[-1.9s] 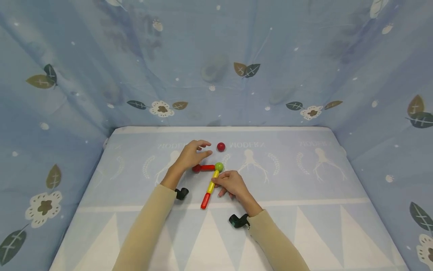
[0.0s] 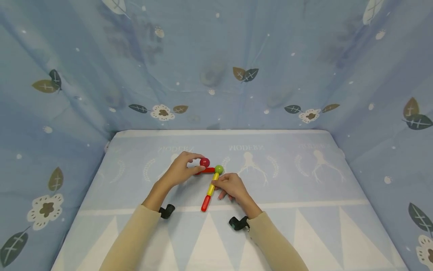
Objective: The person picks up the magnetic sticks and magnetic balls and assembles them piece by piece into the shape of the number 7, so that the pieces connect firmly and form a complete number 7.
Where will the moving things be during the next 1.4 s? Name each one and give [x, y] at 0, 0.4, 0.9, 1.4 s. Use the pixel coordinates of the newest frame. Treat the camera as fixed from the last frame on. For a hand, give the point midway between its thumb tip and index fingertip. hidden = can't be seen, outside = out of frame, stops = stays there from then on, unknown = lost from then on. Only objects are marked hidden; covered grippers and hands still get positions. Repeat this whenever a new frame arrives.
red magnetic ball: [204, 163] [197, 188] [196, 211] [198, 214]
left hand: [203, 164] [196, 190] [194, 213] [197, 216]

